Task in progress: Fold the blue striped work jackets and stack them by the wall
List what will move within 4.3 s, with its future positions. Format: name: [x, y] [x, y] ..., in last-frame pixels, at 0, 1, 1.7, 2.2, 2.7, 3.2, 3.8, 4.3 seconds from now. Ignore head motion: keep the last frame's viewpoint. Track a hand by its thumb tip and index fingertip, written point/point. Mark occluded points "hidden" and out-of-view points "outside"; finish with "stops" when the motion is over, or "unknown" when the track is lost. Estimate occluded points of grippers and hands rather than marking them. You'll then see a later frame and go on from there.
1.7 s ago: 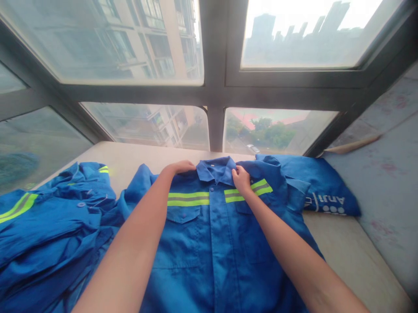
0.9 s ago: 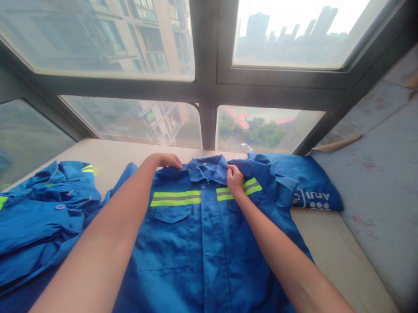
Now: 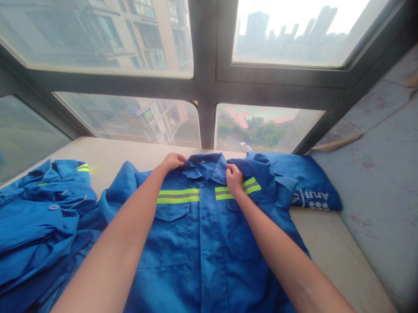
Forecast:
blue striped work jacket: [209, 245] [208, 241] [208, 252] [209, 271] [208, 261] [211, 276] [209, 262] [210, 273]
left hand: [187, 167]/[187, 165] [183, 162]/[184, 159] [212, 227]/[209, 207] [210, 226]/[207, 207] unknown
right hand: [228, 170]/[224, 167] [227, 161]/[226, 161] [285, 182]/[281, 173] [288, 185]/[274, 174] [272, 200]/[276, 207] [347, 170]/[336, 160] [316, 239]/[312, 223] [318, 245]/[311, 242]

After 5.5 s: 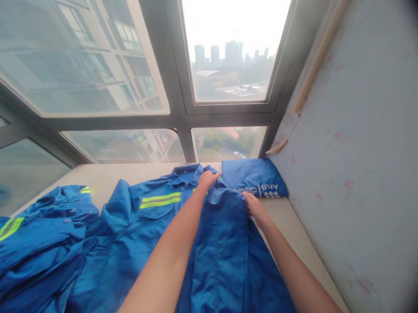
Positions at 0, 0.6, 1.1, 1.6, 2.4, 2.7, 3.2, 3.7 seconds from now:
blue striped work jacket: [186, 243] [190, 240] [192, 240] [193, 251] [195, 268] [196, 257] [196, 257] [195, 265]
left hand: [220, 174]/[215, 178] [213, 169]/[215, 175] [212, 167]/[213, 168] [208, 250]/[206, 251] outside/[217, 296] outside outside outside
right hand: [242, 194]/[239, 196] [249, 200]/[249, 205] [253, 201]/[255, 197] [265, 294]/[262, 292] outside/[292, 308] outside outside outside/[240, 305]

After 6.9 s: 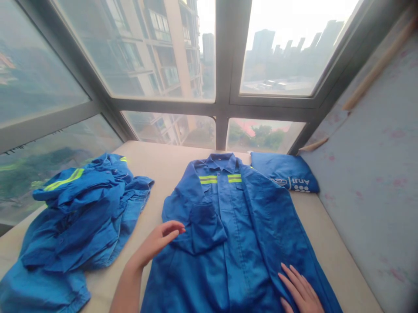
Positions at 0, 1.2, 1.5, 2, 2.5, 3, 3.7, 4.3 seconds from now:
blue striped work jacket: [230, 224] [228, 231] [228, 227] [219, 219] [219, 218] [220, 218] [227, 222] [227, 231]
left hand: [181, 233]/[184, 229] [162, 241]/[173, 240] [162, 231]/[166, 227] [167, 202]/[167, 198] [168, 196]/[171, 198] [166, 199]/[164, 198] [157, 281]/[152, 294] outside/[149, 310]
right hand: [285, 297]/[279, 278] outside [211, 225]/[209, 223] [194, 169]/[193, 164] [193, 168]/[194, 170] [197, 162]/[197, 160] [205, 262]/[205, 248] outside

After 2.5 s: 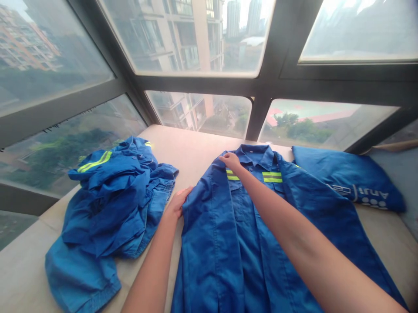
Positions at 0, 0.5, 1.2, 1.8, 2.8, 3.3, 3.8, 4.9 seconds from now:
blue striped work jacket: [252, 222] [253, 221] [265, 230] [266, 242] [267, 240] [259, 227] [254, 222] [261, 231]
left hand: [194, 188]/[196, 190] [191, 191]/[189, 189] [185, 284]/[180, 297] outside [205, 302]/[215, 278] [223, 187]/[219, 176] [227, 183]/[226, 173] [226, 262]/[228, 241]
right hand: [220, 159]/[221, 160] [226, 152]/[225, 149] [240, 276]/[237, 257] outside outside unknown

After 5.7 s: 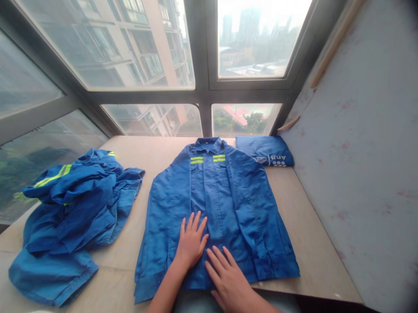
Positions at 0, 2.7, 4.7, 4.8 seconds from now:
blue striped work jacket: [212, 202] [201, 207] [211, 200] [211, 200]
left hand: [205, 234]/[208, 218] [222, 269]/[210, 257] [281, 268]/[281, 269] [280, 271]/[280, 270]
right hand: [211, 295]/[204, 262] [208, 170]/[209, 167] [258, 165]/[256, 168] [256, 167]/[255, 169]

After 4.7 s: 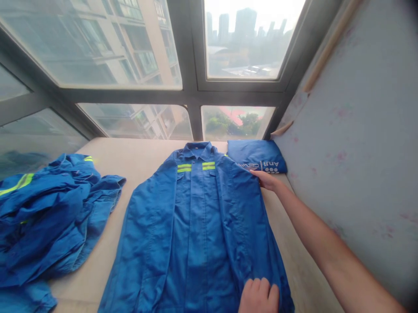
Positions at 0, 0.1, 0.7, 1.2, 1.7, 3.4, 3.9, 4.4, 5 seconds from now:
blue striped work jacket: [198, 212] [198, 213] [199, 214] [196, 217] [190, 223] [196, 220] [202, 220] [199, 215] [203, 214]
left hand: [272, 293]/[272, 294] [272, 296]/[271, 295] [289, 303]/[281, 262] [231, 312]/[225, 287] [200, 309]/[193, 276] unknown
right hand: [249, 173]/[248, 176] [247, 175]/[246, 177] [246, 176]/[248, 178] [213, 170]/[214, 164] [198, 189]/[194, 183] [159, 187]/[159, 177] [193, 184]/[189, 174] [187, 194]/[187, 182] [185, 203]/[186, 190]

